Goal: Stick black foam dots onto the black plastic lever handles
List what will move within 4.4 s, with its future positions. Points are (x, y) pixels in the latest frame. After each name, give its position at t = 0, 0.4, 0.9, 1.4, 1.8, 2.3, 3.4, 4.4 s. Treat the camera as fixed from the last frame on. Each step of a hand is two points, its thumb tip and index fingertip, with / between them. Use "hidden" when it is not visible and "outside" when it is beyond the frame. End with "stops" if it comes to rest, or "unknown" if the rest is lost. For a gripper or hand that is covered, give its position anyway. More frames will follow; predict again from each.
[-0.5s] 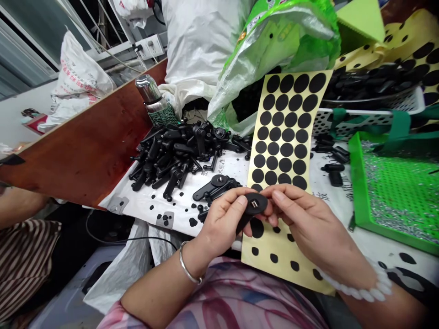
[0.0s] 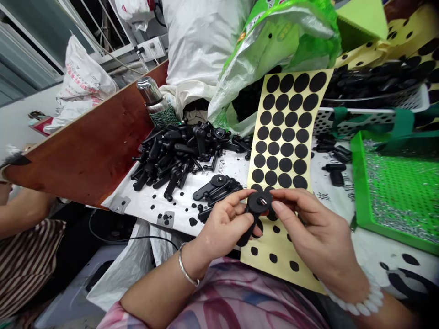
black plastic lever handle: (254, 214) (256, 216) (255, 217) (257, 217) (271, 200) (264, 211) (262, 219) (255, 217)
black foam dot: (260, 203) (262, 206) (262, 210) (268, 217) (290, 202) (283, 209) (276, 216) (275, 220)
left hand: (262, 215)/(257, 193) (264, 224)/(257, 197) (260, 228)/(259, 198) (258, 227)/(262, 202) (241, 218)/(246, 202) (261, 247)/(276, 231) (264, 229)/(264, 200) (263, 230)/(264, 202)
right hand: (274, 203)/(270, 196) (274, 207)/(270, 200) (273, 205)/(272, 211) (272, 229)/(261, 205) (282, 213)/(294, 196) (278, 219)/(285, 202) (288, 217)/(287, 221) (283, 213)/(284, 221)

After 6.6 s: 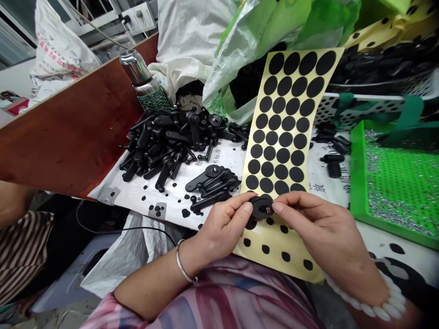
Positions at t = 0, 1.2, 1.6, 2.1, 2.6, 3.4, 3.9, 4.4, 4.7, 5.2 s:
black plastic lever handle: (257, 210) (256, 215) (254, 226) (204, 193) hidden hidden hidden hidden hidden hidden
black plastic lever handle: hidden hidden hidden hidden hidden hidden (167, 166) (202, 194) (242, 224) (236, 214)
black foam dot: hidden hidden hidden (250, 220) (249, 220) hidden hidden (274, 172) (261, 173) (286, 194)
left hand: (252, 204)/(258, 196) (265, 225)/(264, 199) (256, 213)/(248, 210) (218, 195)/(206, 180) (247, 208)/(235, 170) (246, 210)/(228, 163) (170, 172)/(165, 156) (201, 192)/(212, 183) (238, 214)/(251, 219) (245, 220)/(247, 192)
right hand: (273, 203)/(273, 209) (270, 204)/(275, 193) (267, 221)/(257, 221) (265, 215)/(259, 209) (252, 209)/(252, 216) unknown

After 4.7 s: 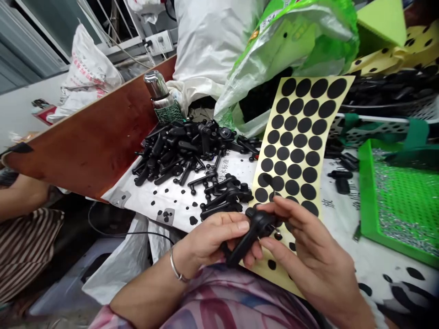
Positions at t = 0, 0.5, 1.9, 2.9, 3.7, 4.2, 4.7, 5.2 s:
black plastic lever handle: (251, 233) (245, 223) (252, 223) (252, 218) (254, 223) (244, 229) (247, 236) (209, 180)
black foam dot: (270, 185) (295, 206) (261, 220) (260, 215) (261, 220) (243, 214) (244, 226) hidden
left hand: (248, 223)/(260, 230) (255, 229)/(256, 202) (258, 236)/(260, 204) (261, 224)/(261, 205) (257, 215)/(261, 209) (241, 207)/(259, 213) (240, 211)/(267, 219) (203, 175)/(206, 170)
right hand: (267, 235)/(276, 197) (302, 215)/(305, 216) (267, 213)/(270, 223) (269, 211)/(273, 218) (270, 209)/(260, 212) (276, 218)/(266, 214) (261, 234)/(258, 251) (281, 224)/(270, 222)

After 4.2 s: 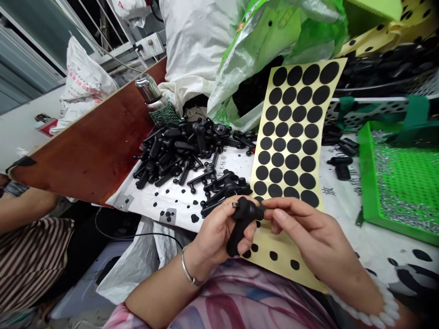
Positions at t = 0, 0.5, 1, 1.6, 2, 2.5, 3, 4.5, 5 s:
black plastic lever handle: (241, 222) (244, 229) (205, 177) (208, 180) (208, 179) (205, 181) hidden hidden hidden
black foam dot: (239, 207) (240, 220) hidden hidden hidden hidden hidden hidden hidden
left hand: (237, 201)/(255, 205) (237, 205)/(264, 211) (198, 173)/(202, 168) (212, 190)/(209, 176) (213, 194)/(212, 182) (206, 189)/(206, 175) (275, 246)/(285, 217) (262, 221)/(267, 208) (188, 170)/(191, 164)
right hand: (272, 209)/(263, 206) (257, 226)/(255, 243) (278, 215)/(268, 214) (296, 220)/(293, 213) unknown

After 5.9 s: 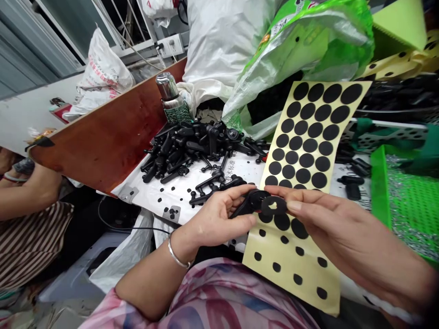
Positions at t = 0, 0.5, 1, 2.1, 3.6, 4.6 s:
black plastic lever handle: (248, 203) (249, 207) (249, 208) (256, 207) (257, 210) (209, 177)
black foam dot: (274, 207) (270, 209) (268, 208) (265, 206) (264, 210) hidden
left hand: (261, 222)/(260, 188) (265, 226)/(264, 192) (265, 227)/(265, 193) (260, 206)/(263, 193) (265, 203)/(267, 201) (212, 184)/(213, 167)
right hand: (282, 199)/(272, 196) (279, 203)/(273, 204) (276, 198)/(271, 205) (269, 200)/(270, 210) (269, 208)/(267, 205) (289, 232)/(286, 227)

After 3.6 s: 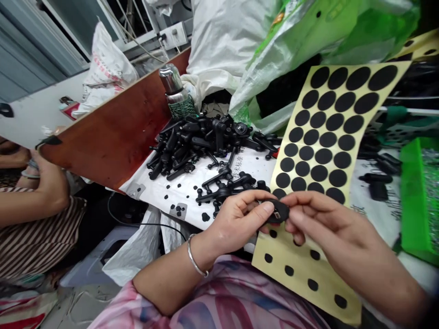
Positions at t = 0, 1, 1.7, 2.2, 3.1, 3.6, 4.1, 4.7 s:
black plastic lever handle: (269, 211) (216, 174) (226, 177) (225, 173) hidden hidden hidden hidden
bunch of black lever handles: (232, 187) (232, 187) (232, 187) (236, 191) (237, 182) (241, 178) (241, 181) (245, 183)
black plastic lever handle: hidden hidden hidden hidden (211, 230) (211, 230) (256, 254) (251, 202)
left hand: (278, 204)/(279, 201) (219, 181)/(220, 164) (224, 188)/(230, 166) (234, 195)/(241, 165) (237, 190)/(244, 169) (238, 188)/(240, 174) (239, 189)/(242, 174) (239, 197)/(246, 176)
right hand: (283, 209)/(280, 205) (304, 235)/(300, 228) (288, 237)/(283, 229) (234, 207)/(229, 214) (231, 186)/(225, 181) (212, 234)/(217, 214) (249, 246)/(242, 237) (252, 193)/(264, 188)

